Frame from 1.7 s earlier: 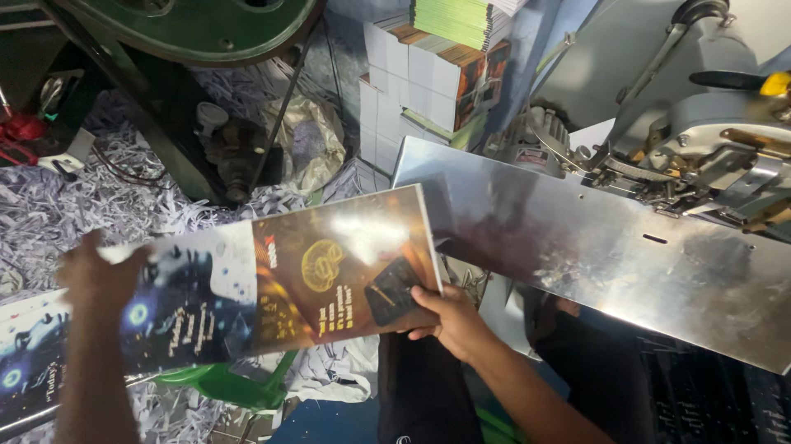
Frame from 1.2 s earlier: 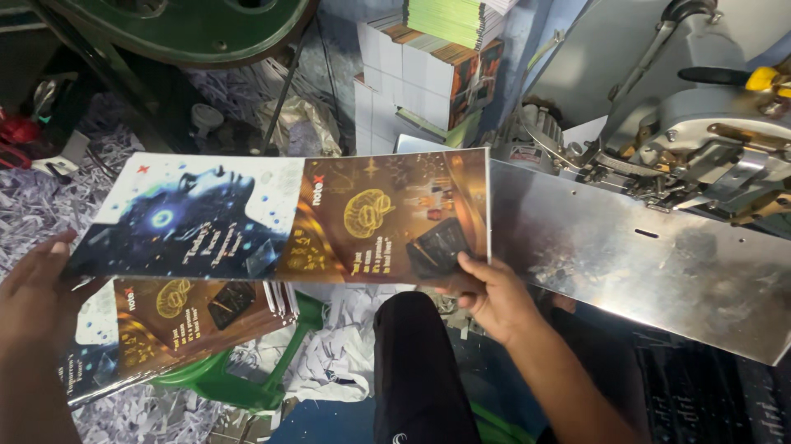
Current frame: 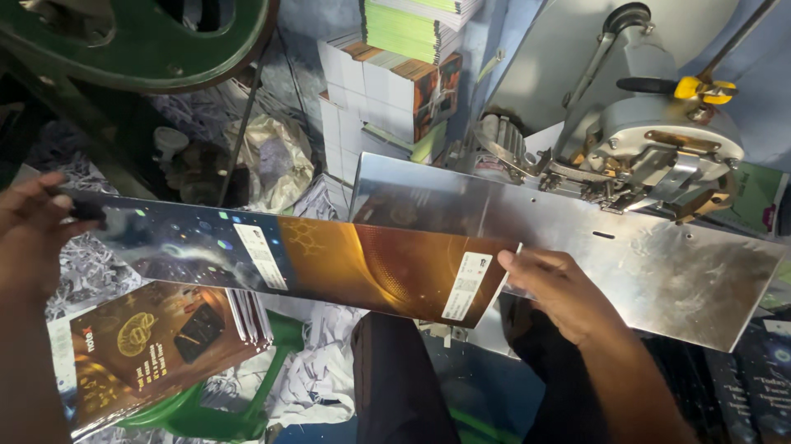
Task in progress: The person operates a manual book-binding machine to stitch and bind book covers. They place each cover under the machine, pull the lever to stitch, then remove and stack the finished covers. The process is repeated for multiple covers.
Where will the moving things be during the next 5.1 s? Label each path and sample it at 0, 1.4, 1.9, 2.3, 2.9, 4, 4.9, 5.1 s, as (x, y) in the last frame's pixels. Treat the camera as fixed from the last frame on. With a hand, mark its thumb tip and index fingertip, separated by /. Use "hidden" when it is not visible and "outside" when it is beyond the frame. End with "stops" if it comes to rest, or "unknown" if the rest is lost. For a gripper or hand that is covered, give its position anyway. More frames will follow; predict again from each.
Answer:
long notebook with glossy blue and brown cover: (284, 257) (323, 200) (380, 219) (419, 229) (452, 232) (465, 237) stops
left hand: (63, 203)/(57, 192) (177, 124)/(180, 106) (250, 147)/(255, 135) (291, 152)/(296, 137) (321, 155)/(326, 141) (331, 151)/(336, 141) (331, 145)/(334, 138) (335, 146)/(336, 141)
right hand: (512, 261)/(502, 271) (487, 205)/(483, 214) (542, 216)/(553, 243) (587, 223)/(594, 251) (627, 235)/(637, 227) (641, 239)/(654, 214) stops

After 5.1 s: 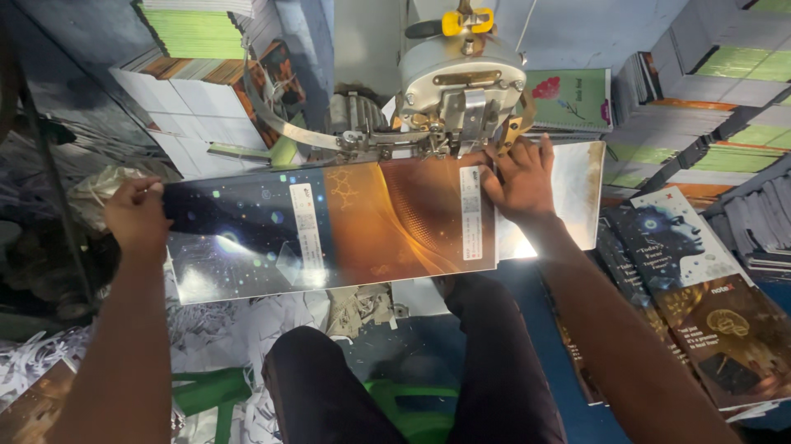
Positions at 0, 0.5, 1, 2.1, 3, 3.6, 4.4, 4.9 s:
long notebook with glossy blue and brown cover: (330, 227) (364, 226) (384, 225) (417, 224) (438, 222) (465, 216) (485, 213) (512, 211)
left hand: (158, 187)/(158, 181) (200, 198)/(194, 180) (221, 201)/(212, 179) (255, 197)/(244, 179) (276, 201)/(262, 180) (301, 203)/(305, 188) (323, 203)/(327, 185) (352, 206)/(356, 183)
right hand: (483, 173)/(489, 145) (517, 173)/(524, 147) (536, 170)/(543, 147) (511, 169)/(519, 149) (533, 167)/(533, 145) (487, 170)/(491, 147) (508, 169)/(517, 155) (484, 172)/(486, 149)

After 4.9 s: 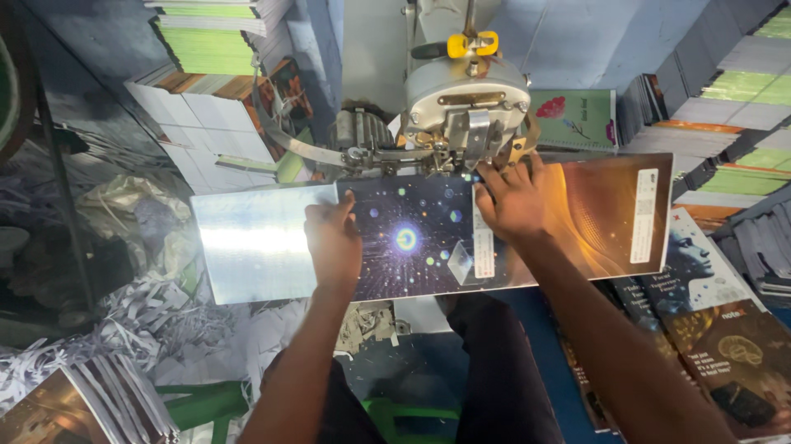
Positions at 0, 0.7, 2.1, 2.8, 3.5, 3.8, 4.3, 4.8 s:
long notebook with glossy blue and brown cover: (507, 227) (532, 222) (576, 222) (582, 219) (589, 215) stops
left hand: (347, 219)/(350, 196) (379, 215)/(383, 193) (423, 215)/(425, 191) (430, 215)/(432, 190) (435, 212)/(438, 187) stops
right hand: (479, 187)/(481, 165) (507, 185)/(516, 167) (492, 195)/(493, 165) (499, 193)/(504, 173) (505, 189)/(509, 167) stops

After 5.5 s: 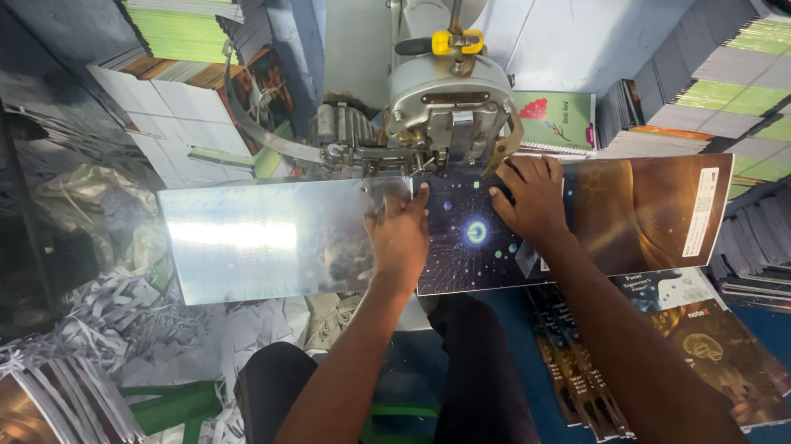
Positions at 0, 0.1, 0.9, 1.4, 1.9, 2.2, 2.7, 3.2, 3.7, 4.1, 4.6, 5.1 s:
long notebook with glossy blue and brown cover: (578, 222) (580, 222) (580, 220) (582, 216) (586, 220) (615, 233) (709, 241) (782, 230) (663, 316) stops
left hand: (424, 214)/(426, 190) (424, 214)/(427, 189) (427, 218)/(430, 188) (432, 219)/(433, 188) (434, 219)/(435, 184) (433, 221)/(434, 185) (436, 227)/(435, 185) (436, 227)/(433, 186) (435, 229)/(433, 186) (433, 229)/(432, 185) (427, 232)/(428, 189) (424, 235)/(427, 191)
right hand: (493, 194)/(499, 170) (494, 193)/(499, 170) (500, 193)/(504, 163) (563, 208)/(541, 157) (584, 203)/(571, 167) (623, 209)/(619, 188) (731, 232)/(740, 218) (736, 257)/(782, 239) (642, 169)/(674, 131) (497, 189)/(504, 162) (453, 189)/(464, 166) (454, 190)/(463, 168)

